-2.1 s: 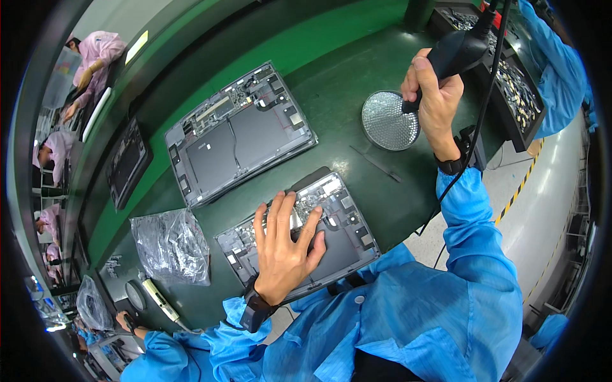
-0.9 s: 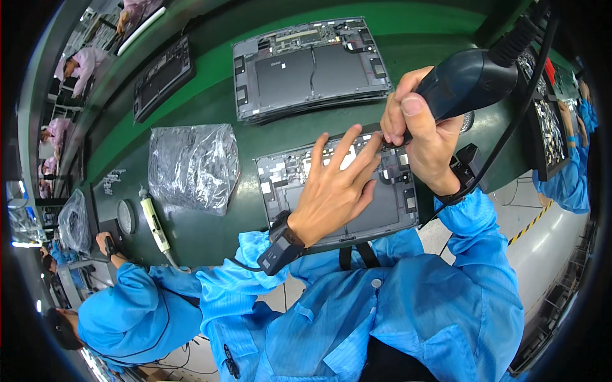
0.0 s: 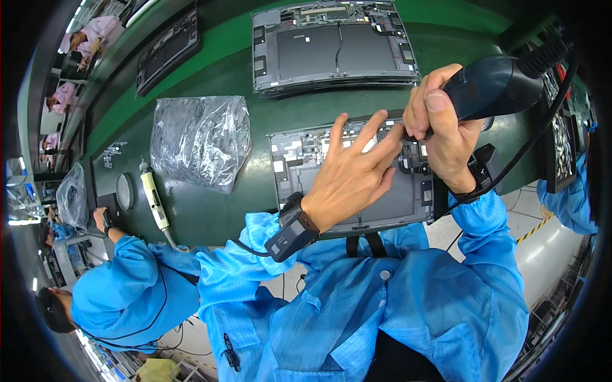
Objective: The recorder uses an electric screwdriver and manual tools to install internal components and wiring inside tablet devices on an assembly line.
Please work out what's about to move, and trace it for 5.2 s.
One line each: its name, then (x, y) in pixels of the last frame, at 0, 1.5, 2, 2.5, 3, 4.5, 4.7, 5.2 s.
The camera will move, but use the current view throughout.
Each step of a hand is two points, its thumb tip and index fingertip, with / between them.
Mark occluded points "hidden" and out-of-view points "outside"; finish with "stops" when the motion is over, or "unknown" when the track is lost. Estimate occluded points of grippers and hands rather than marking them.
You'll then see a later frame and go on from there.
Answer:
black electric screwdriver: (478, 91) (543, 121) (558, 125) (507, 102) (500, 102) (552, 117) (548, 117) (544, 115)
left hand: (386, 171)/(397, 143) (367, 177)/(384, 153) (375, 171)/(389, 149) (400, 147)/(391, 143) (401, 146)/(392, 143) (443, 126)/(449, 118) (466, 109)/(470, 101) (451, 110)/(461, 102)
right hand: (425, 88)/(425, 93) (525, 105)/(517, 102) (556, 110)/(542, 94) (466, 93)/(457, 90) (462, 93)/(454, 87) (535, 98)/(527, 95) (531, 98)/(522, 98) (523, 96)/(517, 100)

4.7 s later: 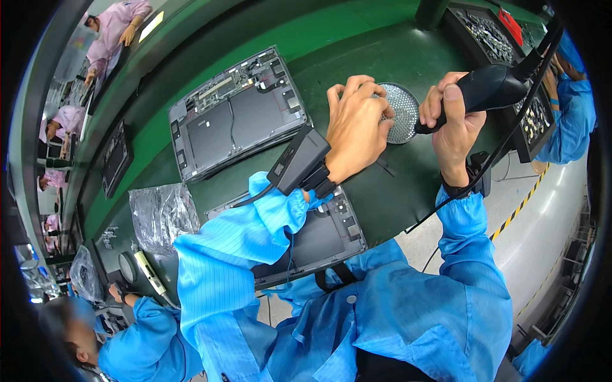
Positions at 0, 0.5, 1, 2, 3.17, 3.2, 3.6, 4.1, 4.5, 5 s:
black electric screwdriver: (480, 93) (473, 93) (487, 97) (358, 131) (372, 144) (372, 143) (369, 144) (383, 155) (370, 163) (364, 162)
left hand: (385, 122)/(387, 112) (344, 144)/(352, 131) (302, 201)/(295, 180) (320, 186)/(303, 181) (324, 185)/(316, 175) stops
right hand: (448, 82)/(438, 86) (437, 84)/(432, 92) (470, 77)/(446, 65) (315, 137)/(312, 129) (348, 140)/(333, 131) (350, 139)/(335, 129) (349, 140)/(332, 131) (368, 150)/(346, 135) (351, 172)/(332, 142) (341, 172)/(323, 147)

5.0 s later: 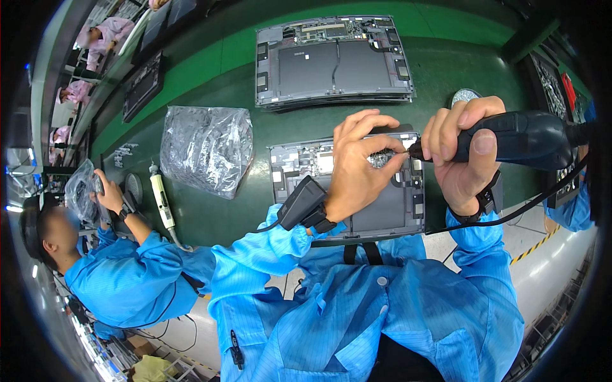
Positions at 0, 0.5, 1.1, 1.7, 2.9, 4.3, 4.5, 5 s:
black electric screwdriver: (501, 138) (499, 135) (491, 127) (485, 127) (473, 125) (466, 63) stops
left hand: (397, 159)/(400, 149) (399, 157)/(399, 150) (400, 161)/(397, 136) (404, 158)/(402, 133) (403, 159)/(403, 123) (372, 156)/(372, 146) (355, 161)/(354, 145) (360, 162)/(357, 136)
right hand: (489, 138)/(463, 115) (478, 128)/(458, 111) (456, 120)/(450, 108) (456, 121)/(447, 110) (434, 121)/(431, 107) (380, 134)/(383, 129) (375, 136)/(376, 131) (373, 134)/(375, 129)

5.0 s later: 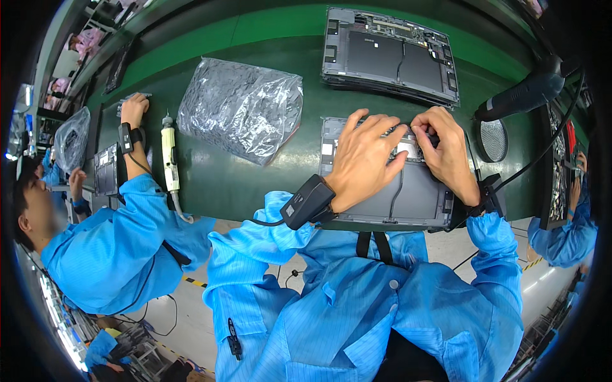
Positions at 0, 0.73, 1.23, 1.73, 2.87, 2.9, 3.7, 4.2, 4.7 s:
thin black pry tool: (471, 156) (471, 156) (471, 156) (471, 156) (471, 156) (471, 156) (471, 156) (473, 156) (457, 168)
right hand: (416, 131)/(420, 126) (420, 135)/(421, 130) (419, 132)/(421, 127) (418, 130)/(420, 125) (419, 133)/(419, 126) (419, 133)/(419, 126) (418, 132)/(419, 126) (481, 176)/(486, 169) (457, 172)/(456, 171)

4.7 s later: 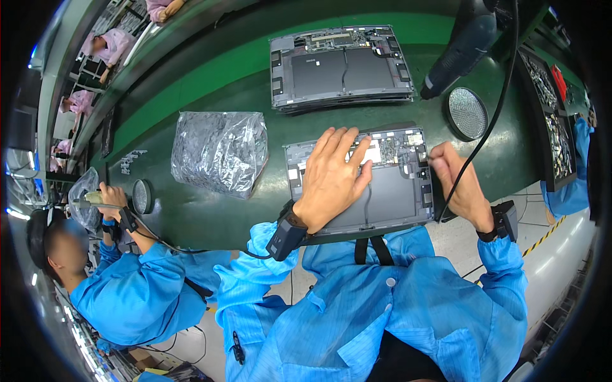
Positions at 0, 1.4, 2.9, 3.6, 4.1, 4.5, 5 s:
thin black pry tool: (430, 159) (385, 148) (395, 120) (390, 122) (387, 115) (389, 120) (386, 128)
right hand: (433, 161)/(433, 160) (389, 158)/(398, 161) (385, 127)/(381, 122) (385, 128)/(380, 125) stops

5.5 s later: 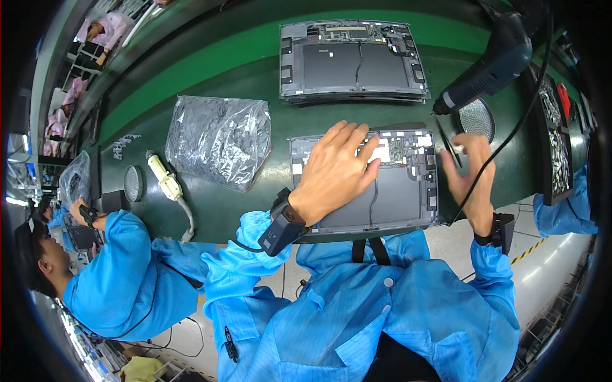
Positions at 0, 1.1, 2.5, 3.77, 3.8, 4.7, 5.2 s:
right hand: (449, 149)/(455, 143) (395, 139)/(397, 137) (399, 145)/(395, 138) (416, 160)/(410, 144) (408, 159)/(400, 141) (400, 160)/(388, 138) (404, 154)/(395, 139)

